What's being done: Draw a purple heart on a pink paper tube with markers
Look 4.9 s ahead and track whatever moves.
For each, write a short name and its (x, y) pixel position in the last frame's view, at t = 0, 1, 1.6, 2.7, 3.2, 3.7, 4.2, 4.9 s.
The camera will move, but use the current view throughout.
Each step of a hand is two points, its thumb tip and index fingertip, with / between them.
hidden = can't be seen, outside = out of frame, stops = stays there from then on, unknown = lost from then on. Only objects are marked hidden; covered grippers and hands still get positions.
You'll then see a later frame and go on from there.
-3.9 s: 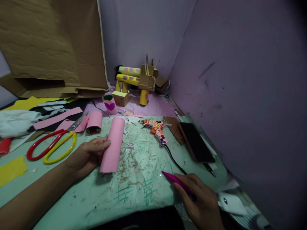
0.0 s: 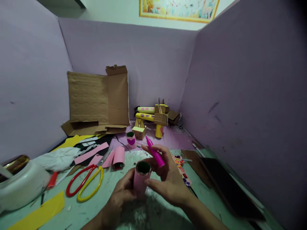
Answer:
long pink paper tube: (141, 179) (139, 187) stops
magenta marker: (155, 153) (160, 163) (159, 161) (155, 162) (157, 161) (156, 161) (155, 161) (157, 160)
left hand: (140, 192)/(145, 168) (144, 180)/(144, 173) (149, 184)/(146, 179) (149, 185)/(146, 182) (148, 184)/(146, 177) (148, 185)/(146, 178) (148, 185)/(147, 176) (148, 187)/(145, 179)
right hand: (143, 182)/(151, 149) (157, 163)/(155, 160) (156, 161)/(153, 159) (152, 163)/(149, 161) (154, 161)/(153, 160) (154, 161)/(152, 160) (152, 162)/(150, 160) (154, 161)/(153, 160)

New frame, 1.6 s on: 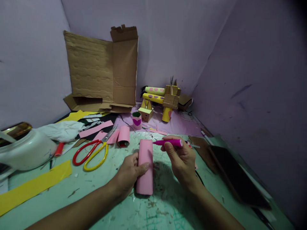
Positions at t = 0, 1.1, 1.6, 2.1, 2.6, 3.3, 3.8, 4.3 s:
magenta marker: (168, 142) (164, 144) (166, 142) (165, 142) (163, 143) (166, 142) (175, 137) (172, 139)
left hand: (155, 164)/(151, 159) (155, 165)/(151, 161) (154, 164)/(152, 157) (155, 165)/(151, 158) (155, 165)/(153, 156) (155, 166)/(150, 159) (148, 157)/(147, 154) (153, 161)/(151, 151)
right hand: (165, 143)/(162, 140) (160, 144)/(157, 142) (163, 142)/(161, 141) (162, 143)/(159, 141) (161, 144)/(158, 141) (163, 142)/(160, 141) (176, 134)/(170, 133) (170, 138)/(167, 136)

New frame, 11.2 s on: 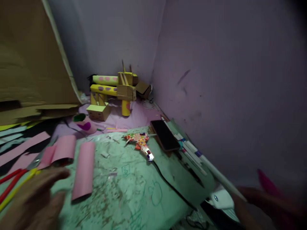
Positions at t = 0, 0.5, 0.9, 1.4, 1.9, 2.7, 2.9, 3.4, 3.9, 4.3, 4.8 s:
magenta marker: (174, 178) (122, 191) (104, 147) (83, 172) (91, 165) (83, 176) (82, 179) (139, 121) stops
white marker with purple band: hidden (12, 223) (27, 191) (35, 194) (26, 195) (10, 206) (8, 209) (17, 186) (19, 183) (18, 184) (14, 185)
clear marker cap: (105, 155) (105, 155) (100, 158) (94, 163) (87, 168) (89, 175) (88, 177) (135, 122) (135, 118) stops

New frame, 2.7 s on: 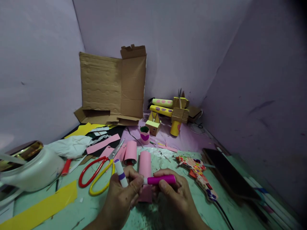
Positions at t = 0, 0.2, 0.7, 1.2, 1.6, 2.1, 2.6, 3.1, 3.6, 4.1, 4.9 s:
magenta marker: (161, 180) (161, 182) (198, 144) (187, 139) (187, 140) (186, 140) (183, 151) (169, 179) (165, 193) (172, 218) (175, 201)
white marker with purple band: (123, 180) (123, 181) (124, 166) (121, 165) (122, 166) (120, 165) (126, 160) hidden hidden hidden hidden
clear marker cap: (145, 181) (145, 183) (183, 142) (179, 139) (179, 139) (179, 139) (171, 147) (149, 173) (150, 185) (151, 202) (146, 188)
left hand: (146, 175)/(137, 185) (148, 177)/(138, 187) (141, 162)/(137, 163) (138, 159)/(136, 168) (141, 163)/(136, 167) (137, 161)/(125, 177) (129, 165)/(128, 151) (144, 175)/(144, 159) (149, 190)/(163, 186) (153, 202)/(158, 205) (152, 192)/(156, 189)
right hand: (158, 181)/(152, 178) (158, 183)/(151, 179) (194, 146)/(190, 143) (185, 139)/(186, 137) (190, 139)/(191, 137) (187, 142)/(187, 140) (186, 156)/(182, 151) (170, 183)/(166, 176) (174, 180)/(162, 200) (167, 207)/outside (174, 211)/(176, 208)

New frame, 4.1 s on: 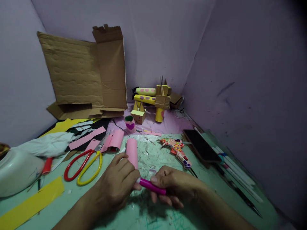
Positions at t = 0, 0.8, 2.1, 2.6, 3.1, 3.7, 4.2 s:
magenta marker: (152, 187) (155, 174) (150, 176) (143, 175) (140, 173) (139, 164) (138, 167)
clear marker cap: (138, 181) (133, 170) (134, 174) hidden hidden hidden hidden
left hand: (136, 178)/(141, 180) (134, 170)/(138, 167) (134, 172)/(142, 155) (133, 171)/(135, 178) (139, 169)/(147, 176) (133, 166)/(139, 165) (131, 169)/(139, 164)
right hand: (147, 178)/(153, 204) (154, 181)/(156, 179) (151, 175)/(148, 179) (143, 180)/(140, 177) (136, 182)/(133, 170) (149, 169)/(146, 168) (146, 171)/(146, 174)

